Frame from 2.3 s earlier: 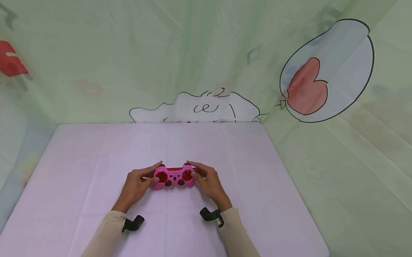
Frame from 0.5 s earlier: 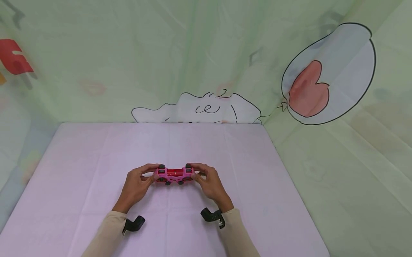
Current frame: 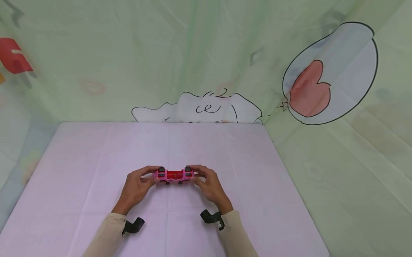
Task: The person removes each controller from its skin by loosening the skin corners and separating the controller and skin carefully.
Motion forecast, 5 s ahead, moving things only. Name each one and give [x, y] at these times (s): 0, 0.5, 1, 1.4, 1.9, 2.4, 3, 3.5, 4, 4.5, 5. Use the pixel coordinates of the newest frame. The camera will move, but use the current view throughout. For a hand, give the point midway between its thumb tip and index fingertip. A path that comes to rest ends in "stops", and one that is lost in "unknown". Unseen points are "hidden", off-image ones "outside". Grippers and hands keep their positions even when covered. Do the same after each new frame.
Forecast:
red game controller in pink silicone skin: [174, 176] [174, 176] [175, 178] [174, 179] [174, 182] stops
left hand: [171, 174] [173, 174] [173, 178] [171, 180] [170, 183] [175, 185] [179, 185] stops
right hand: [198, 173] [195, 173] [196, 176] [196, 178] [195, 181] [194, 183] [193, 184] [185, 182] [190, 184] stops

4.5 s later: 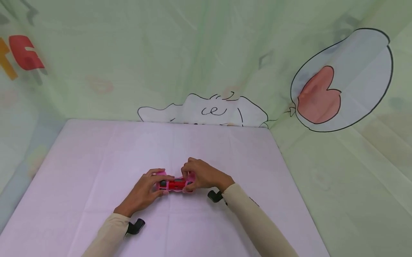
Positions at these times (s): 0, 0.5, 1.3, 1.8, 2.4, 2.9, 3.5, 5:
right hand: [195, 186] [196, 186] [198, 188] [200, 187] [204, 189] [204, 189] [206, 189] [204, 185]

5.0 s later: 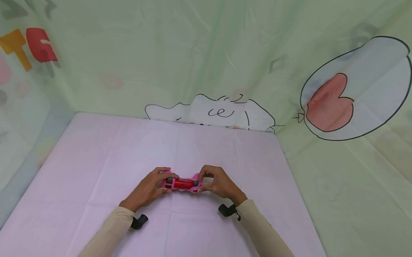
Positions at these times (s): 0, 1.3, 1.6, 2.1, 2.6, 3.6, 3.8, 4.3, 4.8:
right hand: [208, 186] [198, 185] stops

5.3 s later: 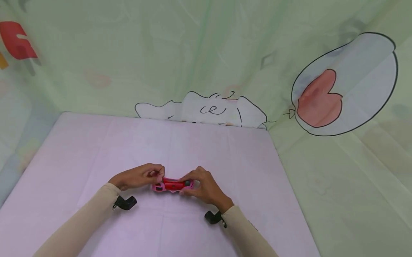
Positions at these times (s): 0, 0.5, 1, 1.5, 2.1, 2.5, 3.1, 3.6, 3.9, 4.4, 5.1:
left hand: [171, 181] [168, 185] [168, 184] [169, 184] [173, 187] stops

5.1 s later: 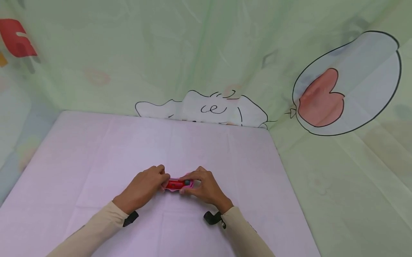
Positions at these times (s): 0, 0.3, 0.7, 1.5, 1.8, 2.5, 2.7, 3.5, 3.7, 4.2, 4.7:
left hand: [174, 187] [174, 186] [174, 186] [164, 190] [166, 185] [169, 181] [167, 178] [167, 174] [168, 174] [167, 176] [168, 178]
right hand: [189, 186] [190, 186] [189, 186] [189, 186] [190, 186] [195, 185] [196, 181] [198, 170] [197, 168] [196, 171] [198, 175]

